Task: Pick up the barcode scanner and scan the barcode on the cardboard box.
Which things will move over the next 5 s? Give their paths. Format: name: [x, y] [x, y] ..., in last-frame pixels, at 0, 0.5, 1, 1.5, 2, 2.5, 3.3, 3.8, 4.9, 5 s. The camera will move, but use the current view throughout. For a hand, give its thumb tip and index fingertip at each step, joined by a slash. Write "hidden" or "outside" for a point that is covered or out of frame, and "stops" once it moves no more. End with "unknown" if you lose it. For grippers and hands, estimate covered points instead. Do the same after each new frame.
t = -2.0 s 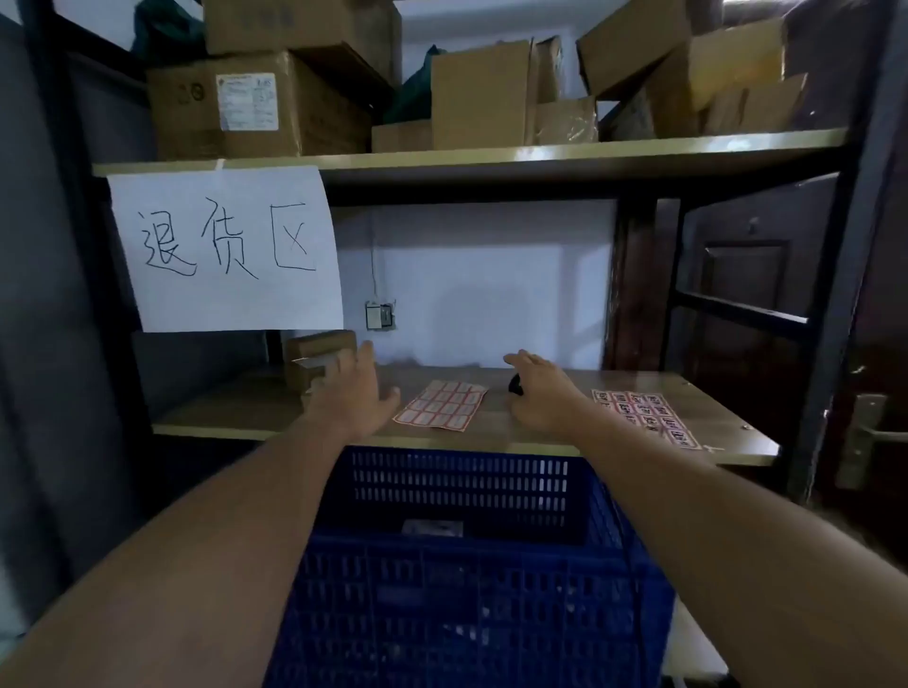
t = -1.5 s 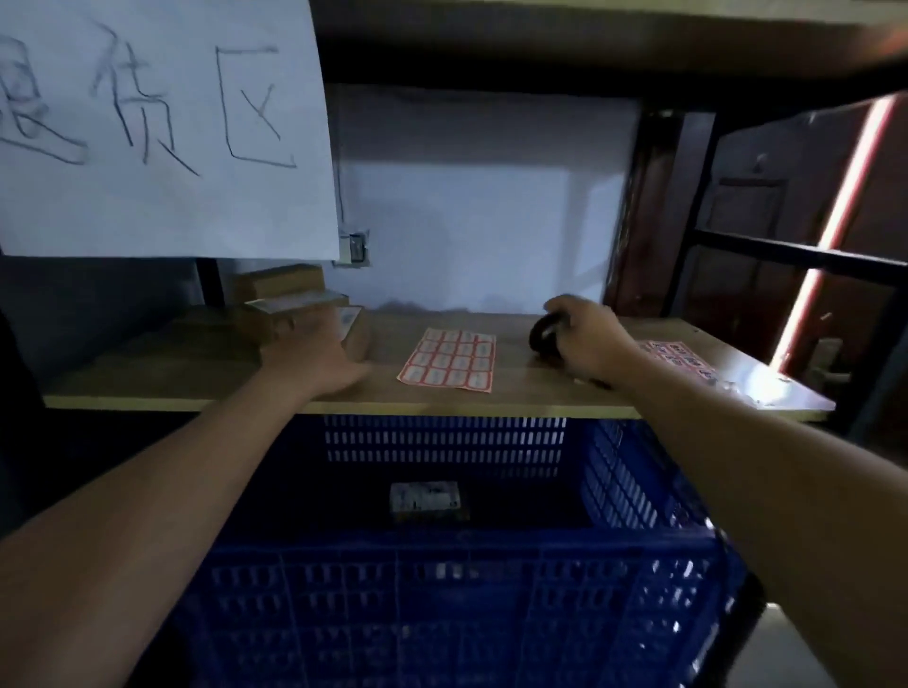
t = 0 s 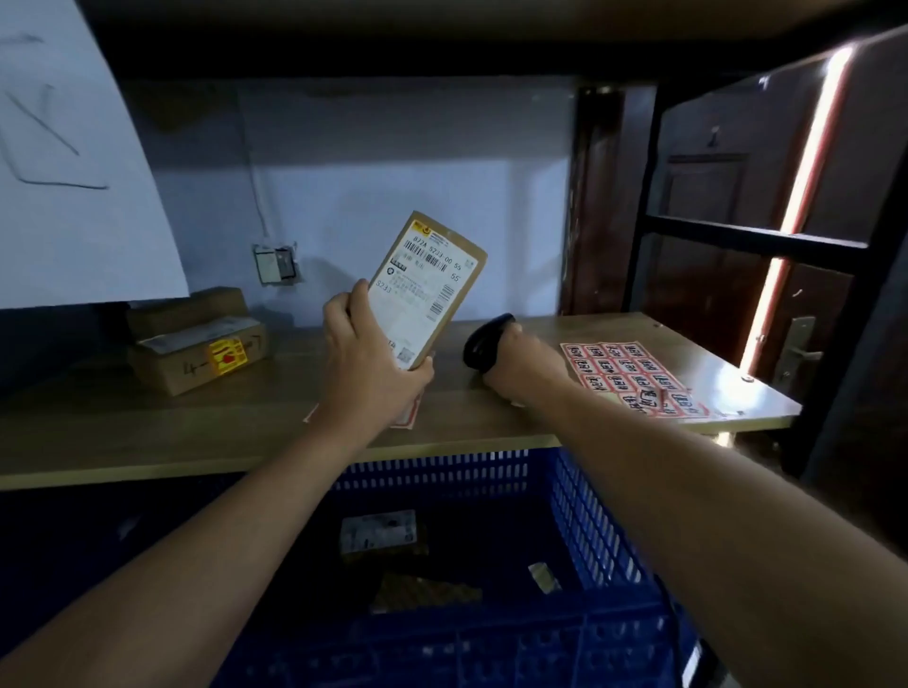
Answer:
small cardboard box with white shipping label: [423, 291] [416, 289] [388, 338] [345, 281] [391, 293] [374, 301] [345, 310] [345, 312] [281, 331] [290, 332]
black corded barcode scanner: [492, 349] [528, 261] [489, 262] [463, 292] [477, 301] [455, 298] [391, 313] [388, 309] [430, 345] [433, 345]
left hand: [435, 360]/[364, 281] [427, 357]/[352, 268] [350, 378]/[366, 275] [335, 359]/[284, 250] [390, 392]/[320, 303] [378, 389]/[350, 343] [363, 395]/[345, 359] [364, 396]/[344, 359] [313, 403]/[278, 370] [318, 406]/[286, 372]
right hand: [494, 372]/[509, 343] [494, 258]/[501, 261] [445, 279]/[457, 274] [425, 289]/[427, 290] [439, 273]/[437, 275] [421, 277]/[419, 279] [386, 298]/[375, 356] [386, 299]/[381, 350] [436, 368]/[449, 348] [434, 371]/[450, 356]

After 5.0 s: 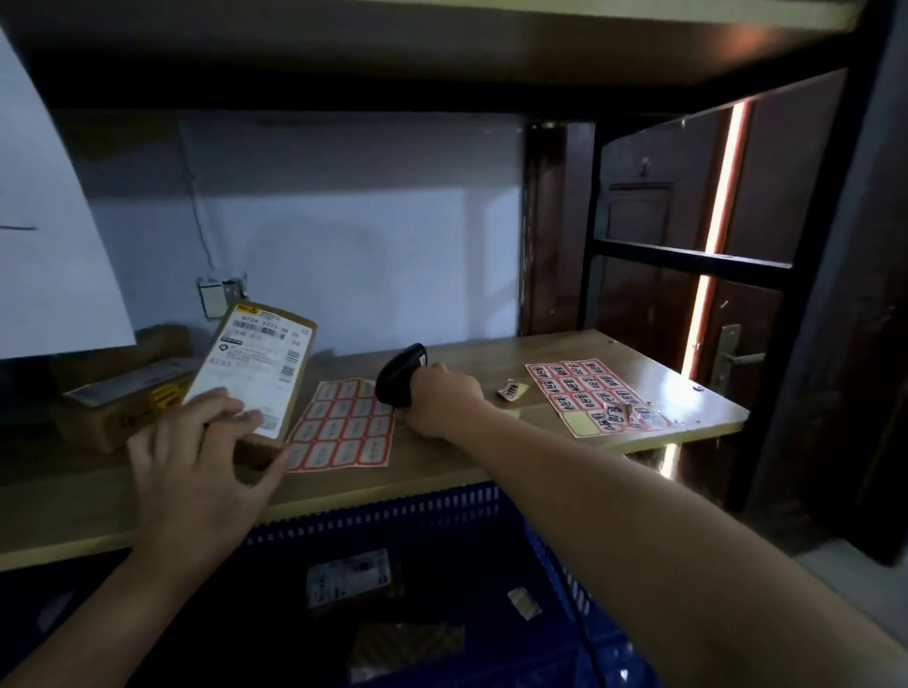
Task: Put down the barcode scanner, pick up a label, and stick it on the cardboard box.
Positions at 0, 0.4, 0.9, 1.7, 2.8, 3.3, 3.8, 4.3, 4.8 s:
small cardboard box with white shipping label: [251, 374] [286, 361] [450, 349] [450, 362] [341, 369] [313, 367] [328, 369] [342, 338] [326, 351]
black corded barcode scanner: [406, 379] [427, 390] [420, 431] stops
red-bordered sticker with black characters: [620, 414] [620, 414] [615, 410] [607, 403] [360, 339] [300, 386] [319, 386] [336, 366] [317, 384]
left hand: [286, 452]/[247, 418] [324, 440]/[283, 403] [474, 426]/[444, 390] [476, 438]/[448, 401] [375, 446]/[339, 417] [350, 447]/[315, 418] [362, 446]/[331, 417] [328, 377]/[272, 327] [303, 360]/[289, 322]
right hand: [404, 402]/[418, 386] [405, 390]/[439, 368] [587, 402]/[585, 392] [615, 410]/[612, 390] [383, 344]/[379, 339] [329, 381]/[339, 373] [334, 377]/[375, 362] [339, 359]/[341, 337] [339, 357]/[332, 345]

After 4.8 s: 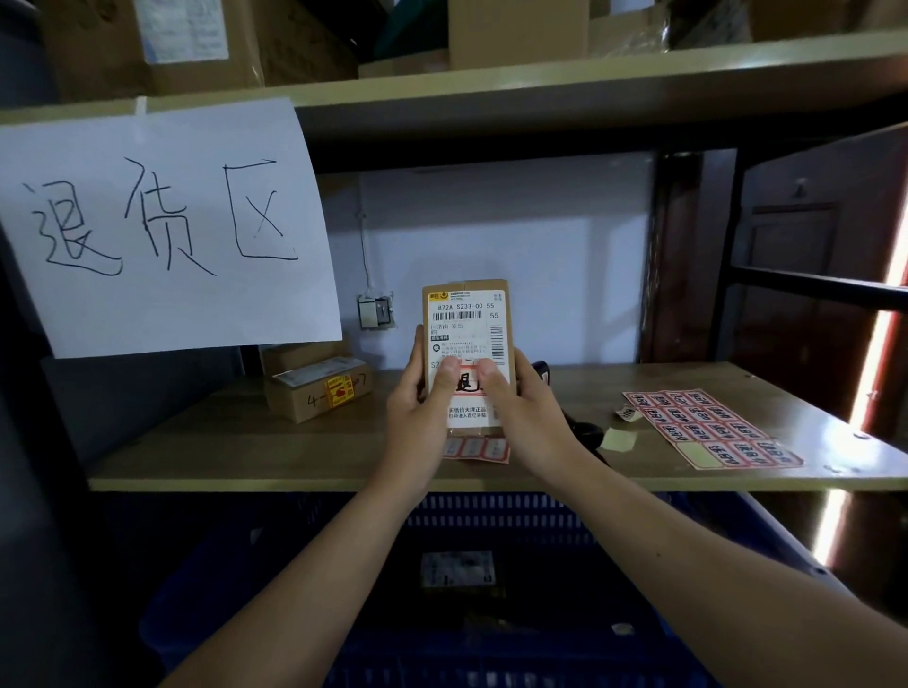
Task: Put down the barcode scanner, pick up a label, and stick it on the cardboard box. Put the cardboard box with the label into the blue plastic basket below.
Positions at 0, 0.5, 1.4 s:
small cardboard box with white shipping label: [470, 356] [462, 357] [451, 458]
red-bordered sticker with black characters: [470, 379] [473, 380] [434, 487]
left hand: [454, 361]/[443, 331] [469, 358]/[452, 329] [441, 463]/[435, 398]
right hand: [481, 362]/[473, 352] [479, 366]/[472, 346] [481, 454]/[515, 356]

